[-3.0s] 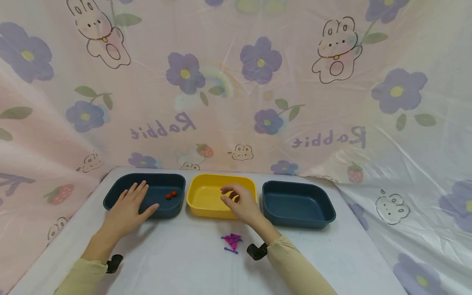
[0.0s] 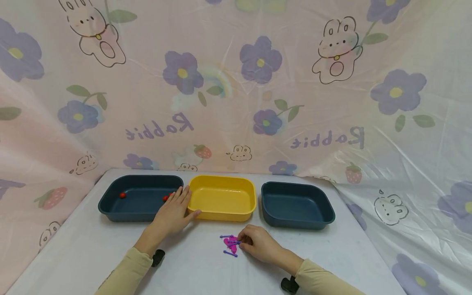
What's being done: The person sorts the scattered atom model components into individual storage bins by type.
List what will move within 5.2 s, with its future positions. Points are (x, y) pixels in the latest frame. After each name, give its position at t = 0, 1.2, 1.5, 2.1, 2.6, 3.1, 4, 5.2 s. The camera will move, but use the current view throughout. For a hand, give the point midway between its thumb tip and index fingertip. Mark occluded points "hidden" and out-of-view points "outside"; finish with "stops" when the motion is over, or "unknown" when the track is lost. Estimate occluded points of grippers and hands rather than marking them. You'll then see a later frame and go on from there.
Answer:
purple bond stick: (234, 243) (230, 208) (227, 198) (221, 186) (223, 192) stops
right hand: (240, 246) (237, 211) (234, 200) (227, 187) (228, 188) (233, 193) (241, 234) (239, 246)

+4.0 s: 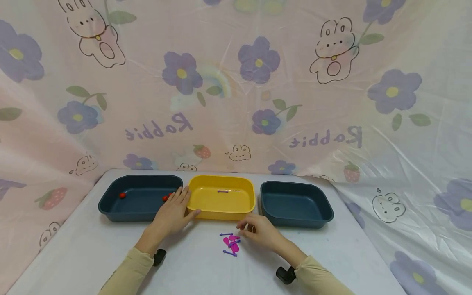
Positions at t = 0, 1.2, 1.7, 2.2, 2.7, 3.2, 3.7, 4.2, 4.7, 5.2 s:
purple bond stick: (234, 243) (233, 243) (234, 242) (234, 223) (230, 205) (228, 192) (225, 185) (223, 202) stops
right hand: (241, 232) (238, 245) (239, 242) (240, 226) (237, 208) (234, 194) (230, 188) (230, 187) (235, 193) (235, 204)

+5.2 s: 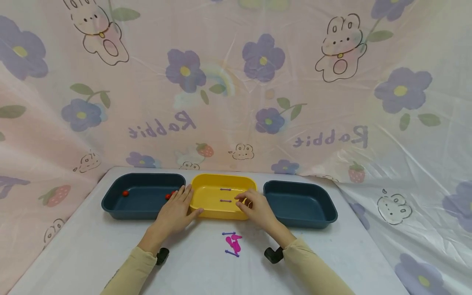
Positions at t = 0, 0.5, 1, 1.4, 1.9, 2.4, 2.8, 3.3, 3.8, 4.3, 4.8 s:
purple bond stick: (229, 234) (229, 234) (229, 234) (228, 232) (228, 231) (229, 231) (229, 225) (229, 214) (229, 201) (230, 191) (227, 187)
right hand: (238, 204) (235, 222) (232, 236) (232, 237) (233, 235) (233, 235) (233, 230) (234, 218) (234, 206) (233, 195) (232, 189)

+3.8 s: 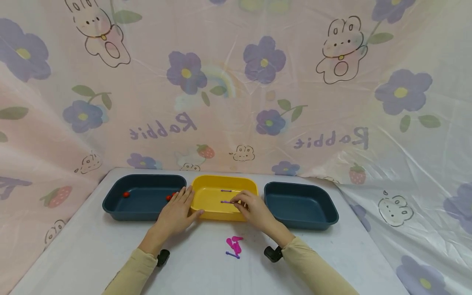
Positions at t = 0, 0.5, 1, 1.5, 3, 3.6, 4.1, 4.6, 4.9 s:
purple bond stick: (230, 202) (231, 193) (228, 189) (226, 193) stops
right hand: (234, 207) (234, 196) (232, 191) (231, 189) (241, 217) (241, 249) (239, 262) stops

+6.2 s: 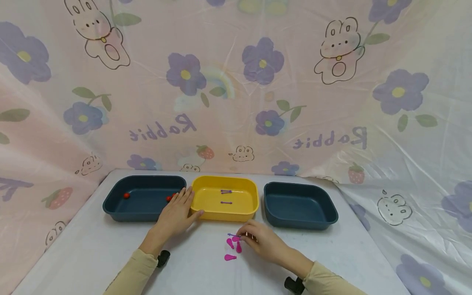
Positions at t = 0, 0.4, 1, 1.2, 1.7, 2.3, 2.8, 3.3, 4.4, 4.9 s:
purple bond stick: (235, 235) (237, 217) (235, 199) (233, 194) (232, 190) (227, 194) stops
right hand: (242, 240) (243, 223) (240, 203) (239, 199) (237, 194) (233, 190) (235, 191) (245, 190) (322, 205) (333, 209)

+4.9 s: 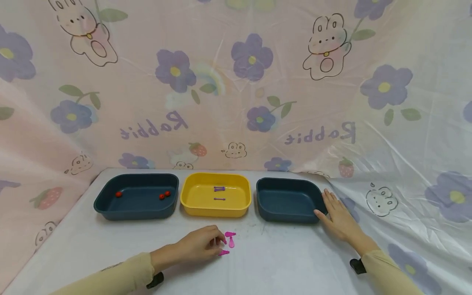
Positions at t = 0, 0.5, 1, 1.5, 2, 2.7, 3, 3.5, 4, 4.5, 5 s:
pink teardrop model piece: (223, 252) (223, 252) (223, 254) (223, 254) (225, 253) (248, 228) (261, 211) (273, 199) (273, 192) (273, 190) (271, 198)
left hand: (225, 251) (226, 258) (225, 259) (225, 258) (226, 256) (249, 230) (262, 214) (274, 201) (275, 193) stops

